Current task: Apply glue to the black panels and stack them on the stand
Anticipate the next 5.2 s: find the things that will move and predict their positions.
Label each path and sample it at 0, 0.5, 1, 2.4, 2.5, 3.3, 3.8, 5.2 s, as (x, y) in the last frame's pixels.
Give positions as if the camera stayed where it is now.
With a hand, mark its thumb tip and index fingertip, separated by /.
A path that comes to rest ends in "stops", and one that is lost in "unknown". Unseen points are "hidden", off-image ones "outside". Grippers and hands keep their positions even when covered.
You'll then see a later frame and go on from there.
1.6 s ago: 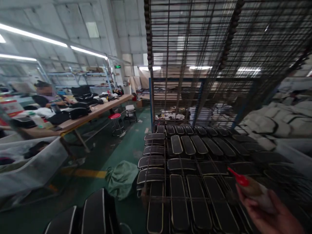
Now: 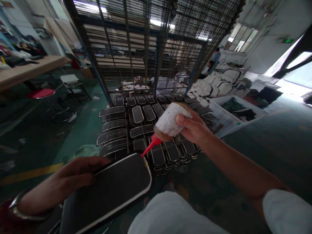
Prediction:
glue bottle with red nozzle: (170, 122) (173, 125) (179, 132) (165, 147) (163, 149) (166, 141) (165, 146) (157, 152)
black panel with white edging: (108, 192) (108, 193) (109, 184) (123, 167) (122, 167) (119, 156) (119, 154) hidden
left hand: (100, 178)/(110, 167) (99, 178)/(107, 167) (103, 172)/(108, 163) (117, 159)/(116, 150) (116, 159)/(114, 149) (107, 162)/(104, 152) (110, 161)/(106, 146) unknown
right hand: (176, 120)/(171, 110) (181, 120)/(174, 115) (187, 125)/(180, 121) (170, 143)/(170, 135) (169, 145)/(168, 137) (171, 139)/(173, 131) (170, 144)/(172, 134) (163, 139)/(156, 144)

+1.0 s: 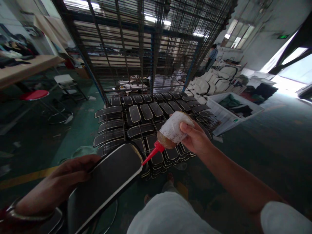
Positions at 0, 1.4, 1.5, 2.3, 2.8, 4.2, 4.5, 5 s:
glue bottle with red nozzle: (173, 131) (159, 147) (158, 149) (161, 140) (161, 146) (153, 151) (150, 154) (165, 119)
black panel with white edging: (106, 185) (120, 168) (119, 167) (116, 156) (116, 154) hidden (132, 162) (122, 177)
left hand: (96, 175)/(102, 165) (111, 161)/(110, 151) (110, 161)/(108, 151) (102, 164)/(99, 153) (105, 163)/(101, 148) unknown
right hand: (180, 123)/(174, 120) (165, 142)/(165, 134) (163, 145)/(163, 136) (166, 138)/(168, 130) (165, 143)/(168, 133) (158, 139)/(152, 144) (153, 142)/(149, 147) (171, 113)/(168, 109)

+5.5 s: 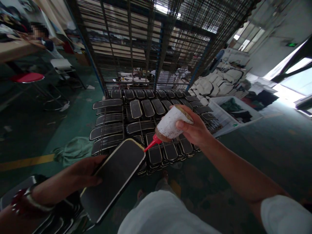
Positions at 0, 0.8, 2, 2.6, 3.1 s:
glue bottle with red nozzle: (171, 124) (171, 134) (160, 165) (153, 132) (155, 130)
black panel with white edging: (114, 179) (118, 172) (113, 161) (130, 163) (125, 163)
left hand: (99, 189)/(115, 160) (114, 171)/(123, 157) (110, 158)/(112, 149) (123, 166)/(125, 156) (119, 163)/(121, 153)
right hand: (176, 123)/(173, 110) (177, 130)/(176, 126) (165, 169)/(165, 146) (156, 130)/(159, 124) (157, 136)/(161, 118)

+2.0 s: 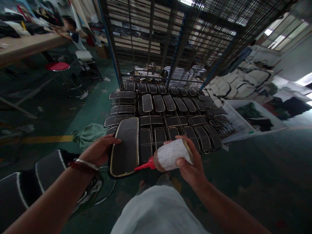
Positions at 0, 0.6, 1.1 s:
glue bottle with red nozzle: (171, 156) (166, 125) (169, 122)
black panel with white edging: (125, 147) (141, 151) (137, 149)
left hand: (124, 143)/(125, 136) (135, 152)/(137, 143) (132, 149)/(134, 140)
right hand: (176, 160)/(177, 140) (169, 123)/(172, 118) (171, 128)/(176, 112)

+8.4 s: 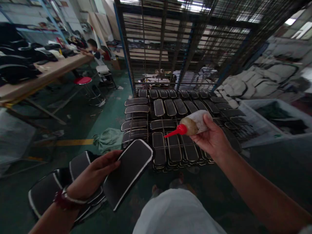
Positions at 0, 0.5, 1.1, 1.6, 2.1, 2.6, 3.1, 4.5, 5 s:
glue bottle with red nozzle: (195, 124) (203, 121) (202, 124) (205, 127) (205, 123) (197, 135) (192, 147) (197, 133) (170, 146)
black panel with white edging: (127, 172) (146, 177) (145, 173) (143, 164) (149, 161) (149, 160) (145, 151) (143, 136) (150, 137)
left hand: (122, 163)/(126, 154) (142, 163)/(146, 152) (141, 158)/(143, 149) (139, 153)/(138, 143) (147, 153)/(143, 140) (146, 147)/(143, 138) (139, 140)/(139, 133) (134, 140)/(130, 133) unknown
right hand: (204, 114)/(198, 117) (213, 115)/(205, 112) (212, 117)/(204, 117) (216, 119)/(207, 121) (214, 115)/(208, 118) (205, 130)/(201, 127) (200, 146)/(196, 133) (205, 131)/(206, 125) (180, 138)/(171, 138)

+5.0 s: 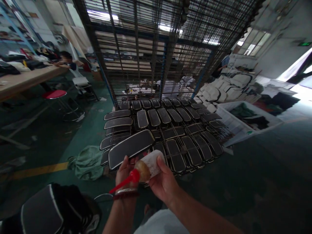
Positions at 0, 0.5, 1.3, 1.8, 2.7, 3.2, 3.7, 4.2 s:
glue bottle with red nozzle: (149, 166) (164, 159) (185, 133) (182, 135) (174, 142) (168, 157) (169, 170) (161, 162)
black panel with white edging: (129, 157) (136, 157) (125, 185) (121, 187) (122, 182) (124, 179) (123, 175) (124, 169)
right hand: (158, 156)/(150, 156) (171, 148)/(162, 150) (193, 127)/(187, 123) (188, 129)/(185, 125) (179, 136)/(178, 136) (173, 152)/(172, 147) (174, 169)/(172, 151) (168, 152)/(164, 153)

